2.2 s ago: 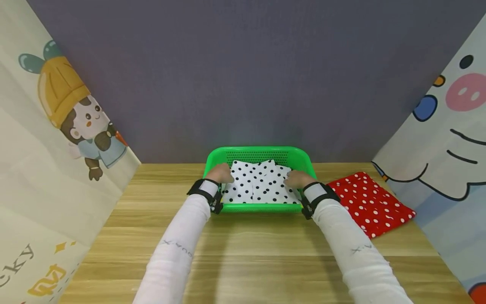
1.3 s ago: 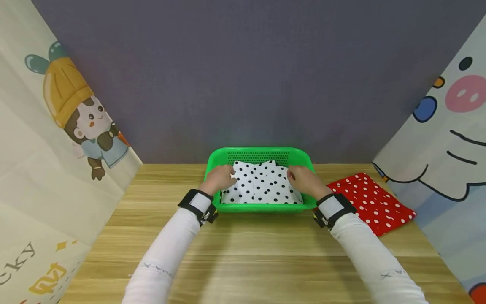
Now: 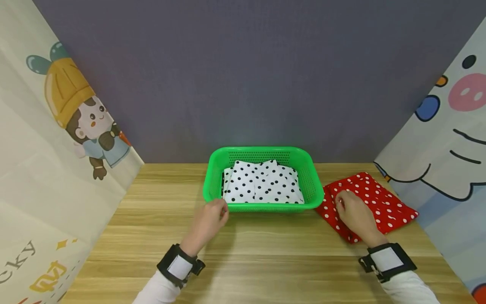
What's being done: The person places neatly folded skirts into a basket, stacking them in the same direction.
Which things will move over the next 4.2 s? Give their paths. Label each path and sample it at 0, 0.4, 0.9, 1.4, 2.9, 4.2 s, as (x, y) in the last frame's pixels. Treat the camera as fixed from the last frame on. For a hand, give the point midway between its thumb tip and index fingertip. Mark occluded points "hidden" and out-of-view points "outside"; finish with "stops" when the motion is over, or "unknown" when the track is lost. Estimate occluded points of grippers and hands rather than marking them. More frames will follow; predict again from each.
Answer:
red skirt with white polka dots: (368, 205) (368, 205) (367, 206) (367, 217) (346, 243) (315, 251)
left hand: (227, 215) (225, 228) (228, 233) (237, 237) (271, 256) (286, 267)
right hand: (342, 205) (355, 208) (353, 215) (356, 227) (331, 256) (299, 264)

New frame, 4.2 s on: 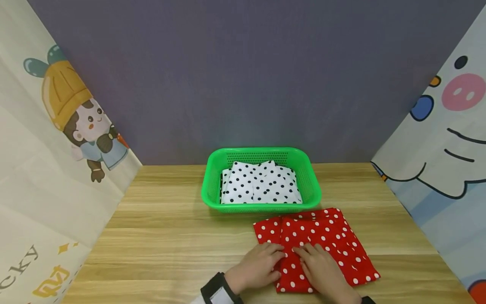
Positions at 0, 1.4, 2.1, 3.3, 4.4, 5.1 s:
red skirt with white polka dots: (314, 250) (277, 255) (263, 256) stops
left hand: (285, 267) (250, 270) (233, 267) (230, 240) (229, 243) (233, 243)
right hand: (298, 264) (314, 256) (300, 260) (300, 235) (303, 239) (301, 241)

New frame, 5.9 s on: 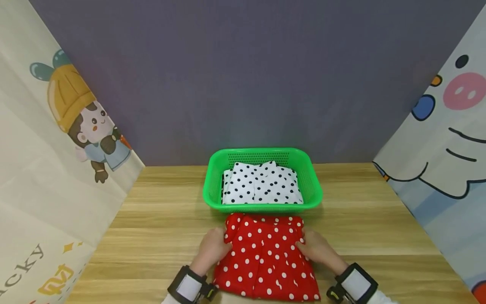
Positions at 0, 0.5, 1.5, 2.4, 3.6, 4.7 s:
red skirt with white polka dots: (265, 256) (265, 258) (267, 239) (267, 204) (264, 172) (263, 176)
left hand: (232, 244) (230, 250) (229, 232) (233, 195) (233, 163) (235, 171)
right hand: (300, 242) (303, 244) (306, 225) (305, 187) (297, 155) (293, 160)

